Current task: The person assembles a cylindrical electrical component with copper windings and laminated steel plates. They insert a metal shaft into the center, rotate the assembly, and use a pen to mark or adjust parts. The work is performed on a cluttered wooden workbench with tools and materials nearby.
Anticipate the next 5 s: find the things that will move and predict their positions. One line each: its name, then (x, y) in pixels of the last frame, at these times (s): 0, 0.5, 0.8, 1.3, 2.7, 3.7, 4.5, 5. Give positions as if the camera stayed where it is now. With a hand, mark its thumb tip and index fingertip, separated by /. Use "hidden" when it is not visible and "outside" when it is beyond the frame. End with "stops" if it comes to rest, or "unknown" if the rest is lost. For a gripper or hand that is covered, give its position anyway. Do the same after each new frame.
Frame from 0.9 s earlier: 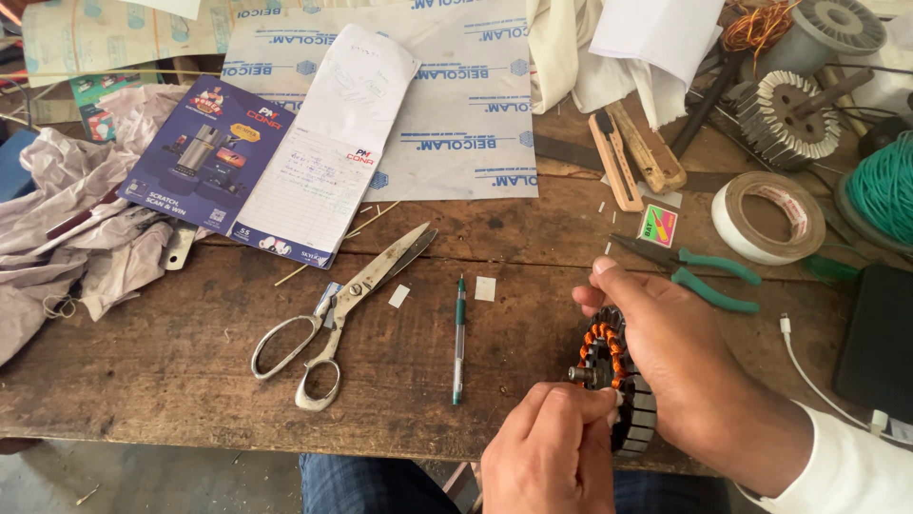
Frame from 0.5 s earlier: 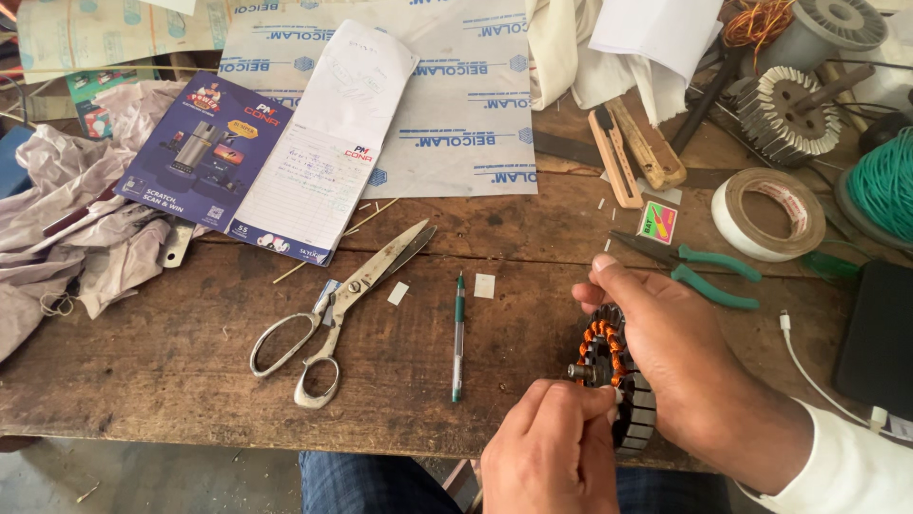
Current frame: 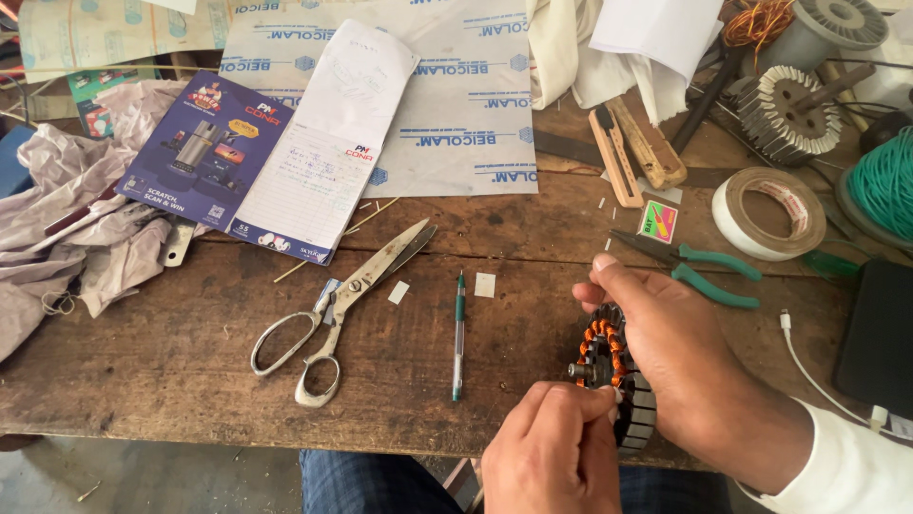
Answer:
motor stator with copper windings and shaft: (616, 381) (616, 381) (614, 381) (606, 386) (582, 364) (561, 387) (578, 388) (576, 388)
left hand: (601, 417)/(600, 406) (605, 427)/(607, 404) (601, 414)/(612, 395) (588, 406)/(593, 396) (589, 392)/(575, 382) (563, 426)/(533, 421) (588, 432)/(564, 390) (592, 420)/(566, 386)
right hand: (607, 265)/(587, 287) (606, 266)/(586, 289) (604, 267)/(584, 290) (584, 267)/(568, 297) (605, 258)/(577, 276) (598, 271)/(565, 293) (612, 271)/(575, 295) (610, 276)/(575, 295)

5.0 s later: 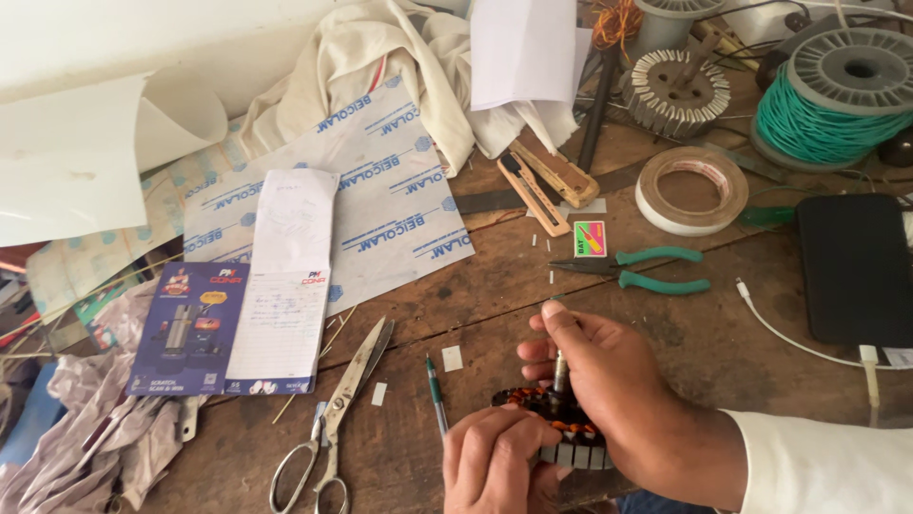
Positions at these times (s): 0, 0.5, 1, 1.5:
motor stator with copper windings and shaft: (555, 427) (560, 418) (562, 382) (560, 382)
left hand: (576, 455)/(542, 431) (579, 446)/(557, 410) (554, 401)/(518, 321) (551, 401)/(523, 324)
right hand: (553, 308)/(533, 333) (572, 301)/(548, 324) (571, 336)/(567, 342) (575, 340)/(567, 349)

